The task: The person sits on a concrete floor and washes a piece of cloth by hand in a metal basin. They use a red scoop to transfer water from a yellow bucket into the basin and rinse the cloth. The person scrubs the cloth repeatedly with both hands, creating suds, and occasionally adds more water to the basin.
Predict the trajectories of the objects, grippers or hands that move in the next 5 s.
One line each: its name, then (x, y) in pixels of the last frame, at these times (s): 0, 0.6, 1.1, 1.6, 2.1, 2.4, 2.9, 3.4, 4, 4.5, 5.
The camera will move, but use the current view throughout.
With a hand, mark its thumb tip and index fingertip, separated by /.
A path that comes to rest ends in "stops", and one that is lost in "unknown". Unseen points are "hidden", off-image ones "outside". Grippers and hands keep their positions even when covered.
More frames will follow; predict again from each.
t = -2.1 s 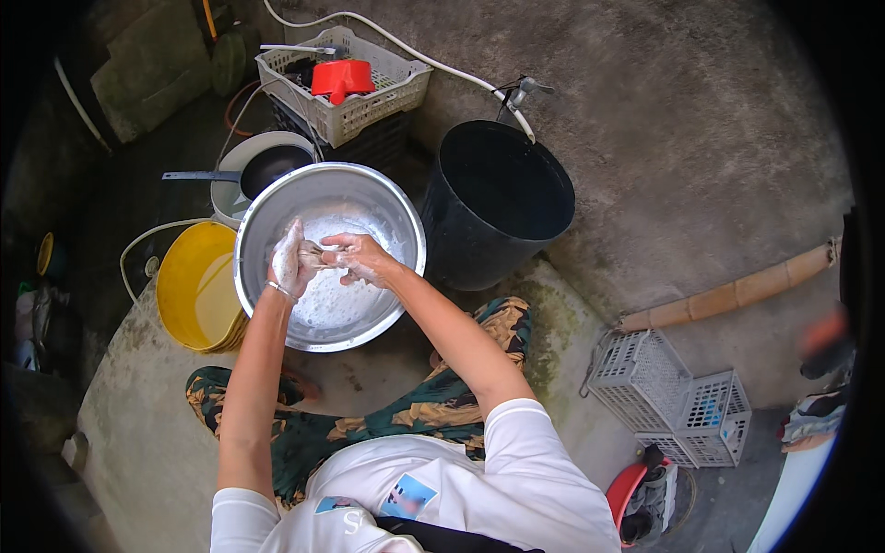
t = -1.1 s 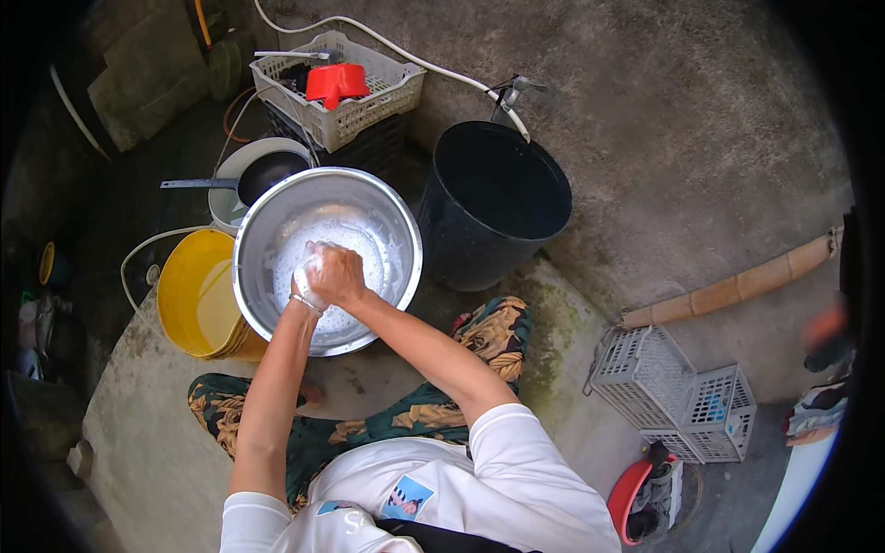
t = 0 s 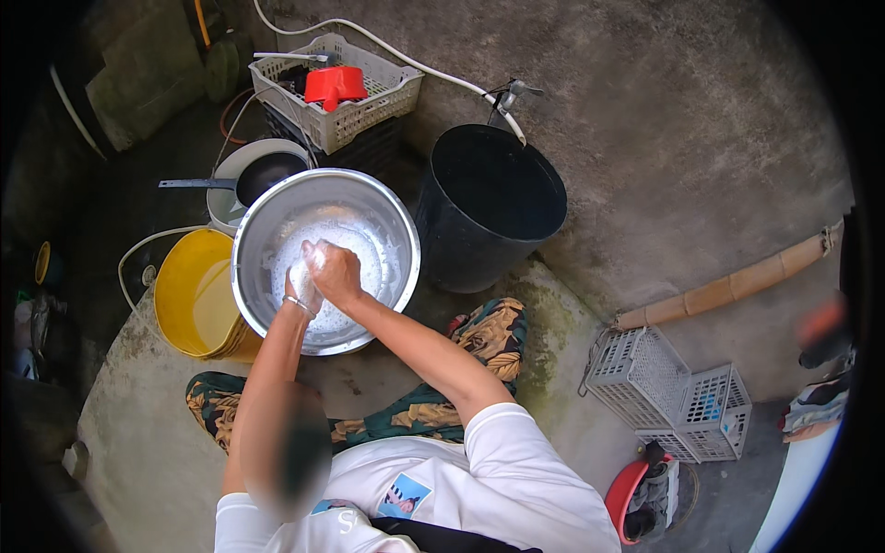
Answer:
small soapy beige cloth: (314, 259) (313, 256) (305, 266) (304, 264) (304, 263) (309, 257) (327, 243) (323, 245) (311, 261) (323, 250) (328, 246)
left hand: (296, 244)/(309, 254) (302, 247)/(311, 250) (317, 251)/(333, 256) (292, 254)/(308, 254) (308, 240)/(319, 254) (304, 246)/(316, 264) (317, 235)/(340, 236) (313, 245)/(329, 251) (295, 244)/(304, 249) (314, 243)/(324, 262) (313, 251)/(320, 253)
right hand: (297, 252)/(307, 264) (309, 250)/(317, 249) (300, 258)/(310, 265) (297, 257)/(304, 261) (303, 254)/(309, 256) (304, 251)/(312, 258) (321, 231)/(332, 236) (310, 243)/(318, 252) (316, 253)/(320, 255) (317, 244)/(324, 251) (336, 238)/(336, 235)

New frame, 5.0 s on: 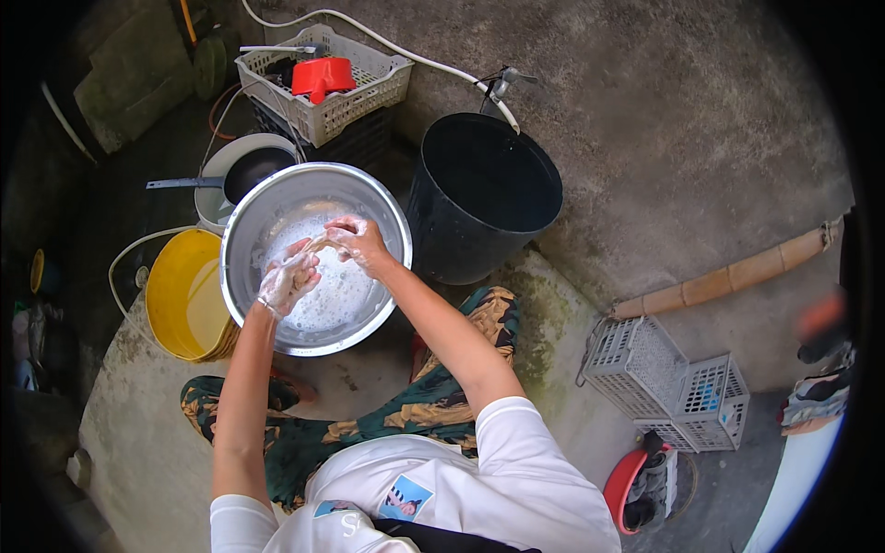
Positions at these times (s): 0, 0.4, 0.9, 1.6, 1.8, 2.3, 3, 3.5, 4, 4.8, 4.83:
small soapy beige cloth: (318, 243) (316, 245) (318, 260) (327, 261) (305, 261) (317, 247) (321, 258) (320, 251) (315, 254) stops
right hand: (326, 235)/(326, 232) (305, 235)/(316, 247) (323, 230)/(325, 241) (327, 217)/(329, 238) (311, 236)/(313, 242) (300, 243)/(307, 250) (317, 241)/(322, 234) (304, 244)/(314, 250) (308, 241)/(314, 241) (336, 243)/(336, 240) (332, 239)/(330, 234)

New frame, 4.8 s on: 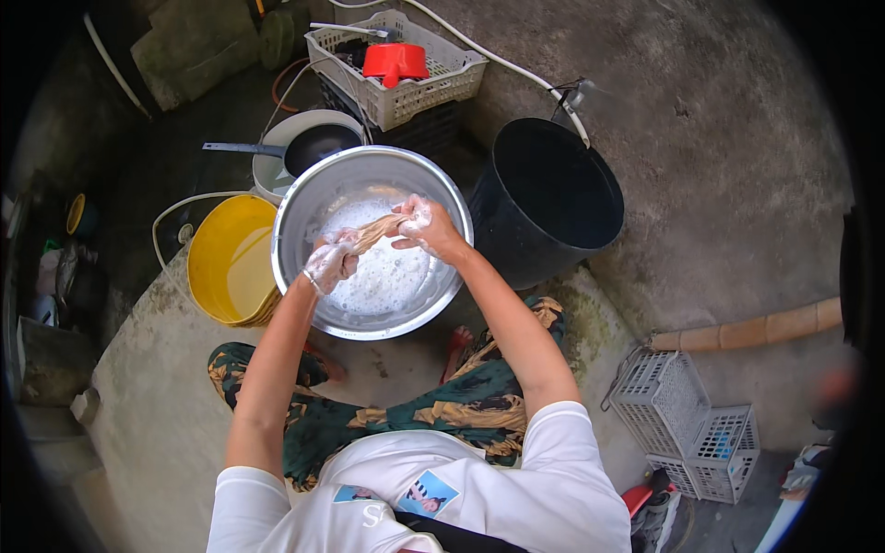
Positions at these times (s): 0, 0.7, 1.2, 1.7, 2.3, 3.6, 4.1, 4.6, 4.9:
small soapy beige cloth: (373, 232) (389, 244) (377, 238) (370, 241) (350, 248) (362, 244) (378, 246) (361, 236) (362, 249)
left hand: (356, 239)/(360, 242) (377, 237)/(386, 247) (355, 237)/(366, 242) (353, 228)/(362, 242) (358, 225)/(373, 232) (352, 236)/(351, 239) (359, 239)/(366, 251) (351, 235)/(366, 239) (336, 241)/(353, 249)
right hand: (396, 226)/(394, 220) (390, 217)/(392, 225) (360, 234)/(361, 224) (377, 246)/(381, 242) (351, 230)/(360, 240) (385, 227)/(405, 220) (394, 253)/(397, 230) (358, 225)/(366, 229) (373, 243)/(386, 233)

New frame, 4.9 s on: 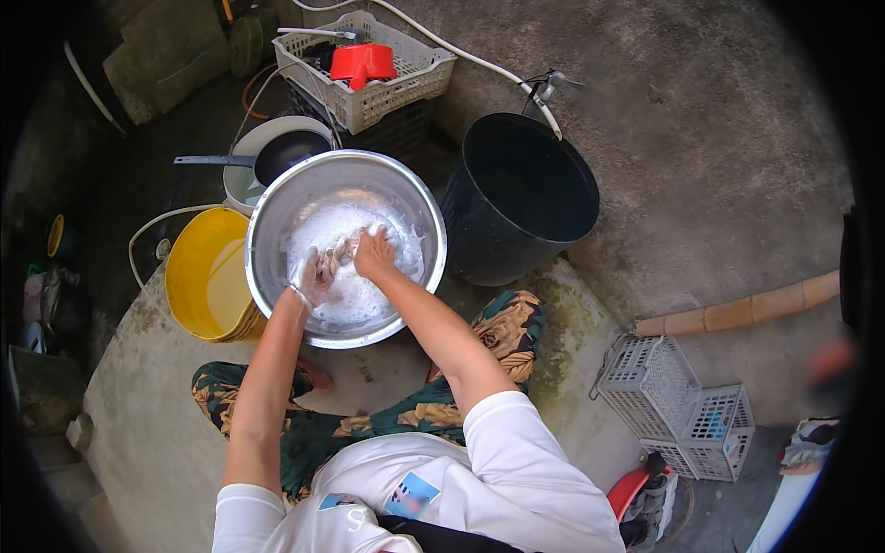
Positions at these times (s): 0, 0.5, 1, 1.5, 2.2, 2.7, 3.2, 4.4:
small soapy beige cloth: (339, 254) (337, 241) (300, 273) (325, 254) (311, 268) (345, 259) (329, 253) (354, 238)
left hand: (312, 248)/(330, 255) (328, 240)/(342, 245) (301, 242)/(319, 255) (305, 247)/(322, 249) (322, 248)/(334, 255) (320, 244)/(332, 252) (323, 244)/(337, 246) (338, 225)/(349, 228)
right hand: (350, 248)/(362, 237) (337, 233)/(344, 226) (300, 275)/(303, 270) (347, 249)/(357, 231) (312, 274)/(315, 260) (373, 245)/(372, 230) (344, 246)/(343, 231) (342, 238)/(342, 227)

